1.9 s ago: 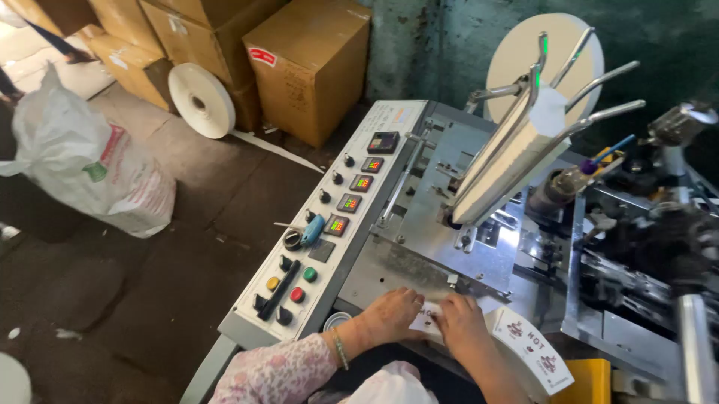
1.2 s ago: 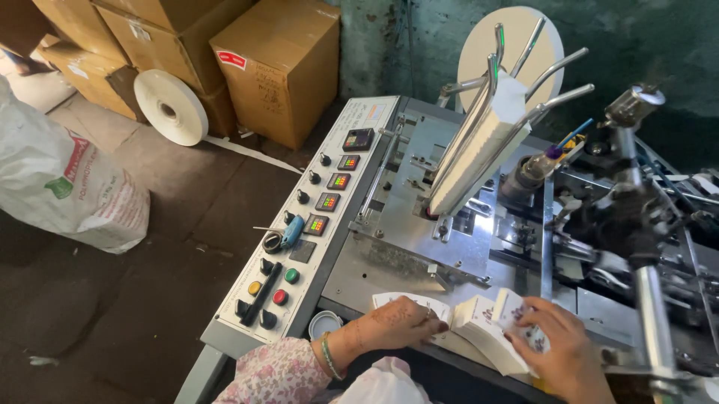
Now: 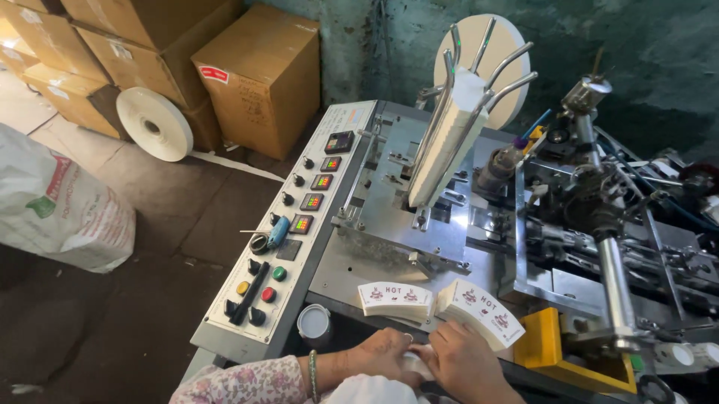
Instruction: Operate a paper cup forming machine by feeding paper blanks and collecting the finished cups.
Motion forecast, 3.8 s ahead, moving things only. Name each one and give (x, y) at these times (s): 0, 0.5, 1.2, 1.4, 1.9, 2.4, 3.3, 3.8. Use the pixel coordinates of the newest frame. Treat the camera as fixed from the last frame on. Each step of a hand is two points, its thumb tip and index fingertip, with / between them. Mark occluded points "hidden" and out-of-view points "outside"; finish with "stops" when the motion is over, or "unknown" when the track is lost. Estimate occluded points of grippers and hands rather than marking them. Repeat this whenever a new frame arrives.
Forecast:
stack of printed paper cup blanks: (394, 296) (394, 296) (402, 297) (404, 297) (406, 291) (396, 315) (390, 247) (514, 3)
bundle of printed paper cup blanks: (416, 361) (405, 331) (400, 305) hidden hidden hidden hidden hidden
left hand: (417, 386)/(404, 359) (404, 352)/(405, 332) (387, 325)/(391, 290) (391, 312)/(394, 288) (396, 312)/(395, 279) (369, 315)/(382, 293) (400, 221)/(393, 189) (353, 232)/(361, 249)
right hand: (422, 354)/(432, 347) (412, 324)/(418, 323) (403, 332)/(404, 291) (404, 322)/(410, 288) (412, 311)/(418, 270) (411, 310)/(410, 286) (395, 271)/(395, 259) (530, 46)/(551, 26)

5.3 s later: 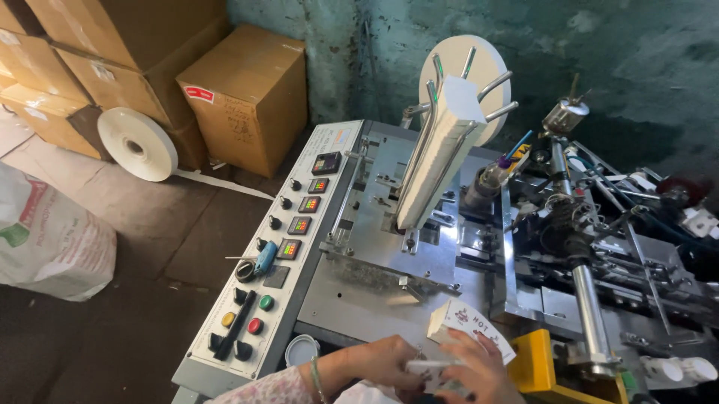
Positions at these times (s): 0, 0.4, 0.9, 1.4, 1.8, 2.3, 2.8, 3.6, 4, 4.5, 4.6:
stack of printed paper cup blanks: (433, 369) (422, 374) (411, 379) (426, 343) (397, 328) (393, 324) stops
bundle of printed paper cup blanks: hidden hidden hidden hidden hidden (437, 364) (479, 319) (427, 379) (423, 387) (412, 365) (409, 339)
left hand: (418, 388)/(417, 382) outside/(410, 394) (410, 397)/(415, 378) (418, 335)/(416, 326) (389, 308)/(383, 307) (425, 378)/(422, 376) (449, 318)/(434, 330) (423, 398)/(416, 383) outside/(408, 384) (408, 383)/(417, 359) (407, 358)/(407, 340)
right hand: (444, 391)/(451, 378) (438, 398)/(436, 387) (414, 366)/(426, 372) (443, 346)/(440, 326) (469, 340)/(473, 324) (449, 381)/(451, 359) (479, 340)/(483, 328) (451, 389)/(454, 382) (436, 401)/(431, 372) (420, 355)/(422, 356) (416, 345)/(427, 342)

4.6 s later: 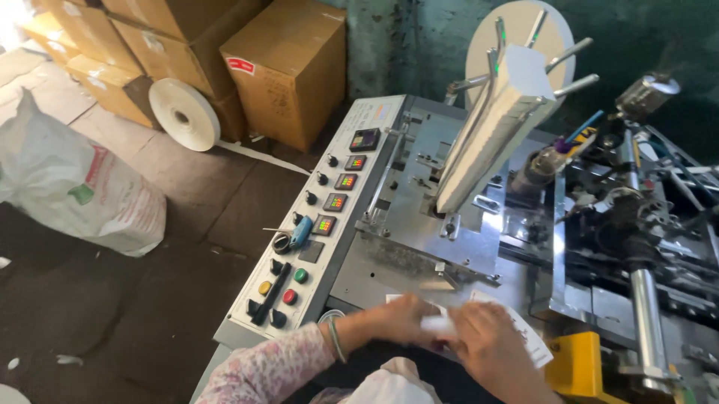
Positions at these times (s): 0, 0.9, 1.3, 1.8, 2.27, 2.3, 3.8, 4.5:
stack of printed paper cup blanks: (418, 305) (426, 312) (433, 317) (428, 309) (428, 309) (428, 309) (435, 300) (431, 303)
bundle of printed paper cup blanks: hidden (498, 316) (512, 314) (515, 369) (509, 378) (507, 374) hidden hidden
bundle of printed paper cup blanks: hidden hidden hidden hidden hidden hidden (498, 308) (504, 350)
left hand: (436, 345)/(436, 327) (425, 327)/(411, 296) (451, 323)/(440, 316) (502, 387)/(494, 384) outside/(511, 385) outside/(511, 380) (431, 316)/(417, 283) (490, 372)/(479, 362)
right hand: (446, 333)/(458, 331) (499, 341)/(510, 335) (507, 336)/(525, 338) (529, 386)/(530, 369) (528, 383)/(516, 373) (527, 381)/(515, 372) (495, 325)/(500, 310) (515, 358)/(520, 350)

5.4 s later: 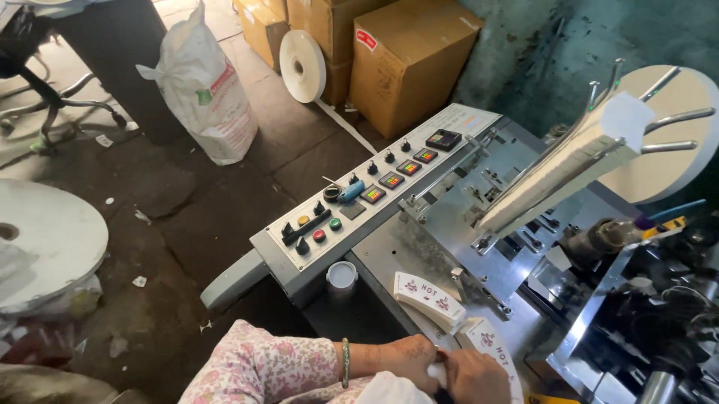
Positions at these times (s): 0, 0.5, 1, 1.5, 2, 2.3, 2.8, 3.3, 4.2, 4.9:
stack of printed paper cup blanks: (428, 299) (428, 299) (426, 312) (434, 291) (422, 306) (462, 274) (459, 278) (663, 179) hidden hidden
bundle of printed paper cup blanks: (437, 369) (436, 289) hidden hidden hidden hidden hidden hidden hidden hidden
stack of printed paper cup blanks: hidden hidden hidden hidden hidden hidden hidden hidden (486, 355) outside
left hand: (433, 391)/(427, 370) (436, 296)/(424, 289) (411, 333)/(422, 309) (427, 317)/(433, 290) (391, 300)/(411, 284) (450, 262)/(467, 242) (479, 276)/(484, 236) (436, 234)/(446, 250) (460, 316)/(459, 319) outside
right hand: (443, 356)/(454, 361) (450, 301)/(453, 286) (423, 328)/(442, 307) (441, 313)/(457, 277) (429, 328)/(442, 291) (463, 302)/(470, 288) (453, 308)/(452, 294) (664, 251)/(703, 245) (484, 363)/(495, 350) outside

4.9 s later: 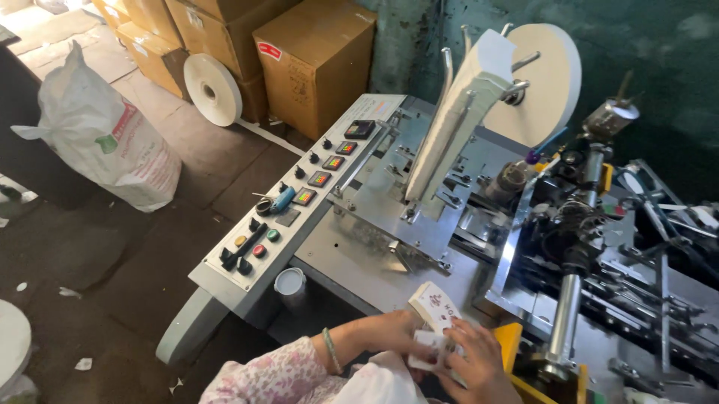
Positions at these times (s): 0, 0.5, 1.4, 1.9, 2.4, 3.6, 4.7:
stack of printed paper cup blanks: (436, 351) (427, 347) (412, 340) (386, 304) (367, 281) (367, 281) (377, 282)
bundle of printed paper cup blanks: hidden hidden hidden (448, 310) (454, 309) (402, 355) hidden
left hand: (430, 355)/(430, 350) outside (410, 350)/(408, 350) (380, 295)/(384, 286) (409, 306)/(408, 316) (392, 377)/(394, 352) (371, 301)/(372, 273)
right hand: (444, 374)/(453, 361) outside/(456, 401) (417, 346)/(428, 343) (440, 324)/(448, 314) (450, 328)/(462, 322) (407, 343)/(420, 344) (430, 309)/(435, 302)

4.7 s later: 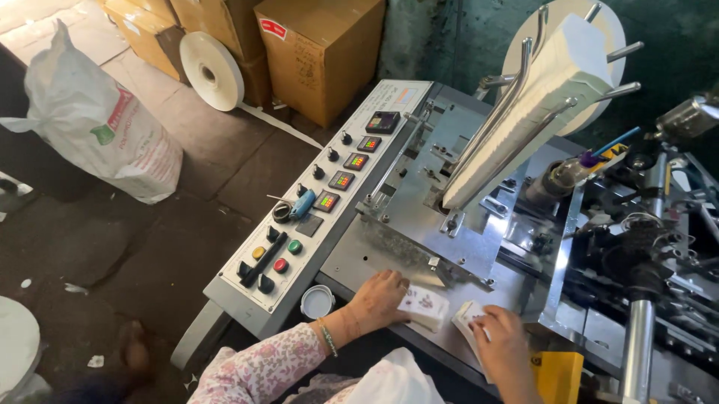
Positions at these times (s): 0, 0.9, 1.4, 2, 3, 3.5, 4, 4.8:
stack of printed paper cup blanks: (416, 303) (405, 291) (405, 291) (405, 291) (418, 288) (409, 287) stops
bundle of printed paper cup blanks: (480, 323) (447, 368) (452, 380) (437, 377) hidden hidden hidden hidden
stack of printed paper cup blanks: (472, 339) (472, 339) (472, 339) (472, 339) (478, 328) (473, 355) (478, 364) (510, 353)
left hand: (408, 321)/(407, 289) (438, 382)/(434, 370) outside/(444, 390) (419, 390)/(427, 371) (421, 300)/(410, 275) (457, 347)/(454, 351) (457, 353)/(458, 358) (445, 327)/(421, 326)
right hand: (471, 328)/(476, 321) (464, 387)/(466, 374) (466, 383)/(460, 370) (450, 390)/(439, 367) (469, 345)/(487, 344) (474, 379)/(482, 342) (477, 386)/(485, 347) (506, 376)/(511, 358)

